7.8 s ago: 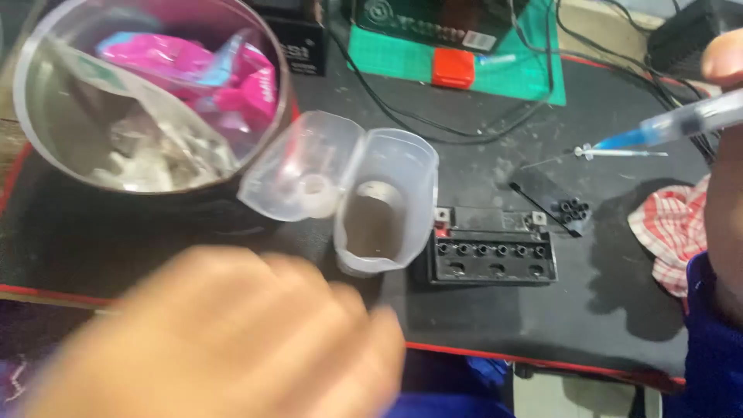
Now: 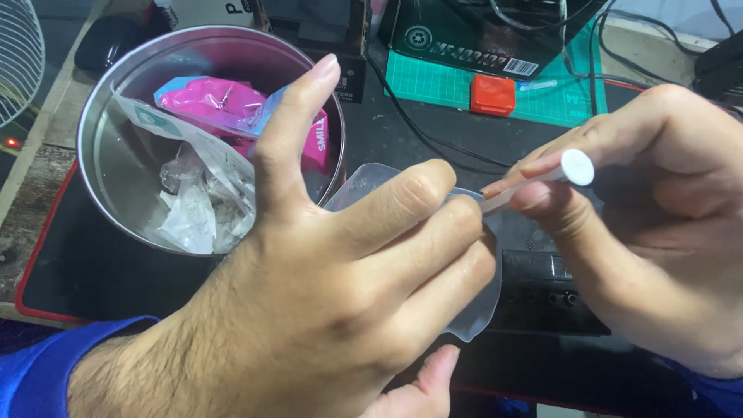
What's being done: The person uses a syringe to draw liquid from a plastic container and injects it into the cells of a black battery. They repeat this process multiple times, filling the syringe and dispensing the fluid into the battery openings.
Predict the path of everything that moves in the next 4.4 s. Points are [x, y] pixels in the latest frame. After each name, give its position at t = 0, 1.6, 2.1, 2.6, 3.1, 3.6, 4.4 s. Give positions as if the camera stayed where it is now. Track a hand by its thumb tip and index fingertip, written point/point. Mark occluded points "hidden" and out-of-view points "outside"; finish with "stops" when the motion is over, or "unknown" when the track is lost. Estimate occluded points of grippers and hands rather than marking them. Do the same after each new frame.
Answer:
large clear syringe with blue needle hub: [502, 201] hidden hidden hidden outside [712, 339] [682, 334]
left hand: [436, 334]/[453, 230] outside/[444, 344] outside outside outside/[527, 409] outside/[519, 406] outside/[508, 411]

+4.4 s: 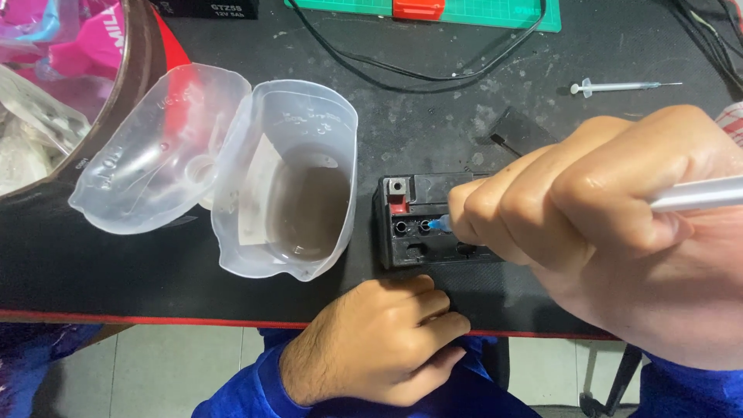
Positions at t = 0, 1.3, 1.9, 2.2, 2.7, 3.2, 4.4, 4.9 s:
large clear syringe with blue needle hub: [575, 207] [575, 192] [563, 205] [563, 212] [586, 179] [621, 178] [665, 174] [671, 171]
left hand: [465, 348]/[443, 337] [461, 349]/[458, 327] stops
right hand: outside/[690, 168] [741, 144]/[678, 159] [711, 160]/[663, 177] [721, 196]/[667, 210] outside/[695, 166] outside/[726, 173] outside outside

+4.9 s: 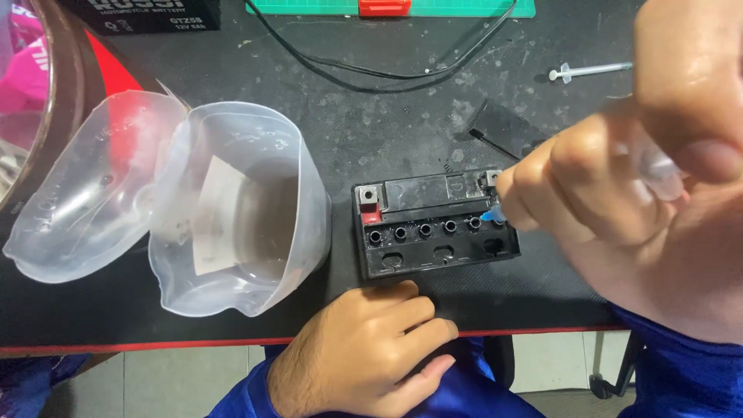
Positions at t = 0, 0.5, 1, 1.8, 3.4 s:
large clear syringe with blue needle hub: [621, 186] [617, 188] [609, 194] [684, 183] [657, 192]
right hand: outside/[706, 166] [729, 192]/[701, 214] outside/[728, 230] outside outside/[701, 150]

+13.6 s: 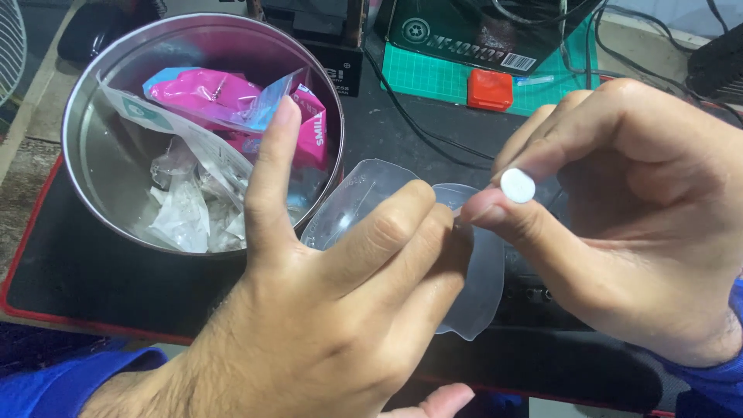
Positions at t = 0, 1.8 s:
large clear syringe with blue needle hub: [478, 209] [602, 206]
right hand: [728, 103]/[720, 82] [678, 219]/[678, 164]

